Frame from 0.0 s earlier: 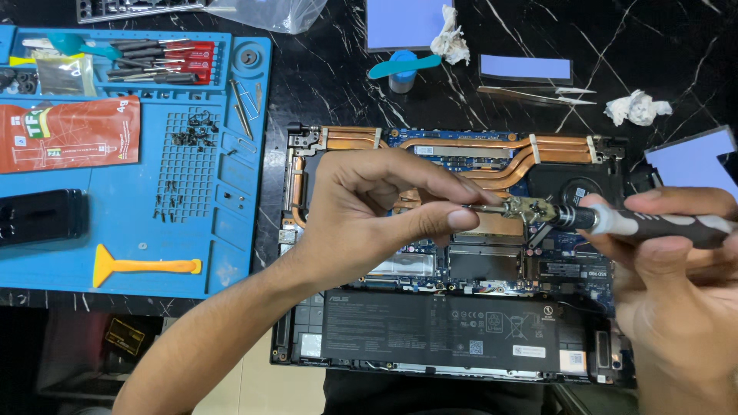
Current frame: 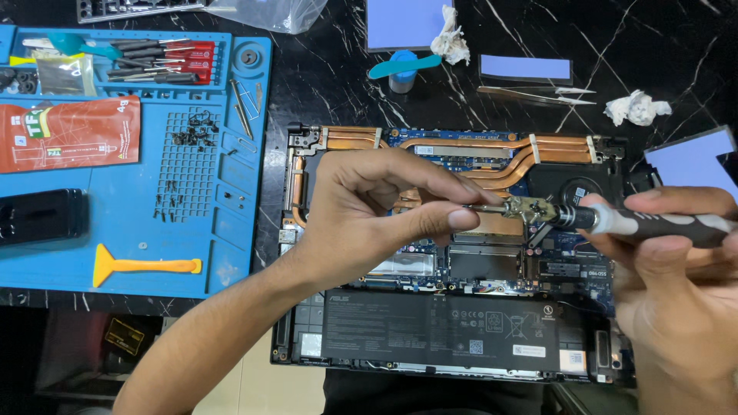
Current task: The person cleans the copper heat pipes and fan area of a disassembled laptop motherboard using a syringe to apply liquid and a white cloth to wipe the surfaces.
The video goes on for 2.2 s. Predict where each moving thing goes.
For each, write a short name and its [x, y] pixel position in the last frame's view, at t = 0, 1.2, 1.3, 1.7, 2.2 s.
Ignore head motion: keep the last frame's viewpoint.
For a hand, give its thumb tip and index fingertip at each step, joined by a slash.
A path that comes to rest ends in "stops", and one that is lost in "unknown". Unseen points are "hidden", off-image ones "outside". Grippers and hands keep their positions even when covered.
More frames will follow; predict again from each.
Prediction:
black and gray screwdriver: [623, 222] [476, 203] [472, 208] [432, 191] [414, 187]
left hand: [469, 217]/[468, 203] [419, 206]/[427, 129] [420, 208]/[427, 130] [407, 207]/[422, 139] [402, 203]/[413, 131]
right hand: [660, 228]/[641, 216] [450, 216]/[493, 158] [446, 221]/[479, 164] [400, 221]/[437, 168] [391, 210]/[393, 152]

